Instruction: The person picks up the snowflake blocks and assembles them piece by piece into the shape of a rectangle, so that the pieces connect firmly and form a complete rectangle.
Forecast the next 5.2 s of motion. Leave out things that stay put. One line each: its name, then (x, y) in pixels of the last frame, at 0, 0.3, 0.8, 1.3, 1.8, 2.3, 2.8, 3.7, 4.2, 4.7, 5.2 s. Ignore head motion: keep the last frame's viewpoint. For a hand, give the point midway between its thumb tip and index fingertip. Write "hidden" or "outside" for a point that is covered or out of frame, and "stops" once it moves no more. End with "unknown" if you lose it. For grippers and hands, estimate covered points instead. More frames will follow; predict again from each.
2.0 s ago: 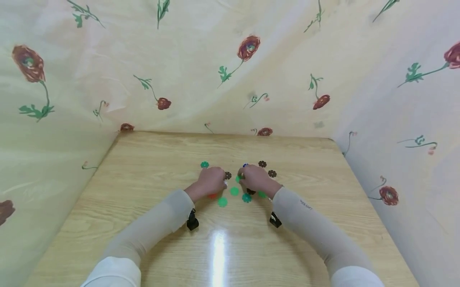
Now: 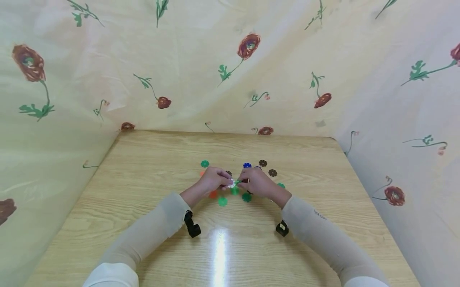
white snowflake block: (232, 183) (233, 184) (232, 183) (227, 185) (225, 184) (228, 185) (231, 188) (231, 191) (232, 193) stops
light green snowflake block: (237, 183) (238, 183) (236, 181) (229, 180) (226, 179) (227, 180) (231, 184) (232, 186) (234, 188) stops
light green snowflake block: (235, 191) (235, 191) (235, 191) (235, 191) (234, 189) (236, 182) (239, 172) (235, 178) (236, 181) stops
left hand: (240, 181) (242, 181) (240, 180) (235, 183) (233, 183) (235, 183) (239, 186) (240, 189) stops
right hand: (244, 186) (245, 186) (244, 184) (240, 183) (241, 190) (242, 183) (246, 169) (242, 174) (242, 176) (242, 179) (243, 180)

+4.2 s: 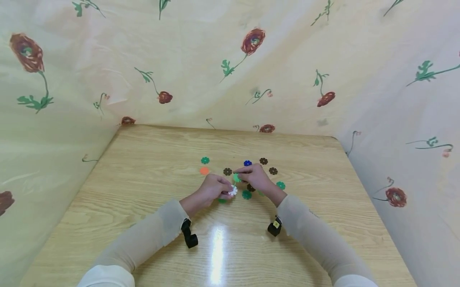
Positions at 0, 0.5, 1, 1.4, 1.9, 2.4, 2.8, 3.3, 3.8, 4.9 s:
white snowflake block: (233, 191) (233, 193) (232, 193) (232, 193) (231, 196) (231, 196) (228, 198) (228, 201) stops
light green snowflake block: (234, 186) (234, 188) (234, 188) (234, 187) (233, 191) (231, 190) (230, 191) (232, 195) stops
light green snowflake block: (236, 179) (236, 181) (237, 182) (237, 181) (235, 184) (233, 183) (233, 185) (235, 188) stops
teal snowflake block: (247, 195) (247, 195) (247, 195) (247, 195) (247, 195) (246, 195) (241, 184) (239, 181) (238, 186) (236, 183)
right hand: (243, 174) (243, 176) (243, 178) (244, 177) (245, 180) (254, 196) (249, 186) (248, 182) (246, 185) (255, 184)

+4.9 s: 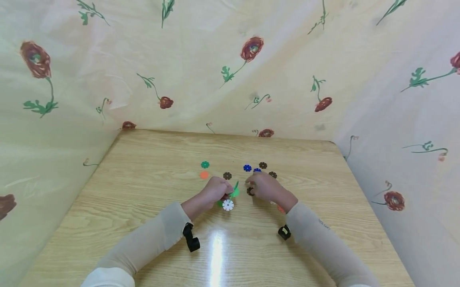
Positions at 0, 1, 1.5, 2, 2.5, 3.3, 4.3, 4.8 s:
white snowflake block: (228, 205) (229, 207) (232, 208) (232, 207) (232, 208) (231, 208) (236, 213) (235, 219)
light green snowflake block: (231, 199) (233, 200) (235, 201) (235, 201) (235, 201) (234, 201) (237, 206) (236, 211)
light green snowflake block: (235, 192) (236, 194) (238, 195) (238, 194) (238, 194) (237, 195) (238, 199) (236, 203)
teal snowflake block: (236, 186) (237, 187) (239, 188) (239, 187) (238, 188) (238, 189) (239, 192) (236, 196)
brown snowflake block: (250, 191) (244, 176) (242, 178) (241, 179) (240, 180) (240, 182) (239, 184) (237, 189)
right hand: (255, 187) (252, 176) (250, 176) (248, 176) (248, 176) (248, 179) (246, 181) (244, 183)

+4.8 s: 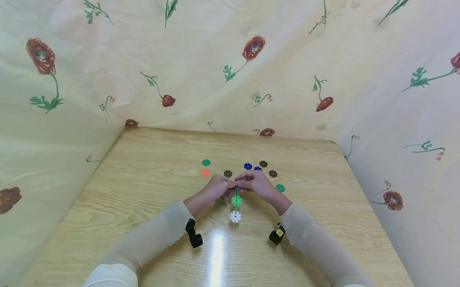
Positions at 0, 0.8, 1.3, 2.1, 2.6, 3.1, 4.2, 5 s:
white snowflake block: (235, 216) (237, 214) (236, 214) (232, 213) (230, 219) (227, 221) (226, 222) (234, 218)
light green snowflake block: (261, 193) (261, 193) (261, 191) (248, 189) (242, 182) (240, 184) (239, 187) (235, 180)
right hand: (244, 181) (267, 193) (269, 194) (257, 189) (251, 181) (248, 184) (246, 186) (272, 180)

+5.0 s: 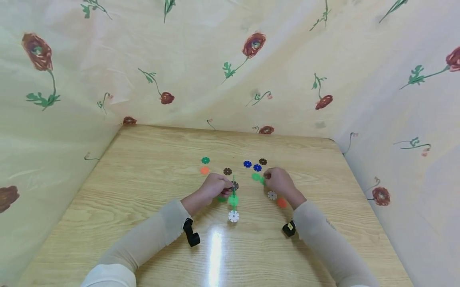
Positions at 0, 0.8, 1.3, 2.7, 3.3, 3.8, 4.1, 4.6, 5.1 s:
white snowflake block: (234, 216) (236, 220) (236, 221) (234, 221) (233, 222) (230, 223) stops
light green snowflake block: (263, 181) (256, 176) (247, 174) (239, 177) stops
right hand: (271, 178) (266, 180) (254, 173) (247, 175) stops

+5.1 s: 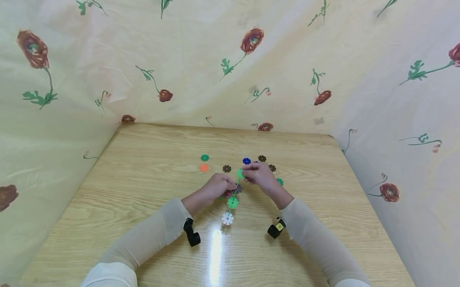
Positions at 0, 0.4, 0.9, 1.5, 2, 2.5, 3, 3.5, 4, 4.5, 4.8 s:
white snowflake block: (227, 218) (225, 218) (229, 223) (232, 228) stops
light green snowflake block: (230, 210) (228, 210) (231, 215) (234, 219) stops
white snowflake block: (271, 192) (271, 192) (271, 192) (271, 192) (270, 190) (256, 183) (246, 178) (244, 179) stops
left hand: (244, 189) (243, 189) (243, 190) (247, 181) (245, 180) stops
right hand: (249, 171) (248, 173) (248, 175) (258, 174) (277, 190) (262, 184) (250, 181) (249, 182) (249, 182) (283, 182) (278, 181)

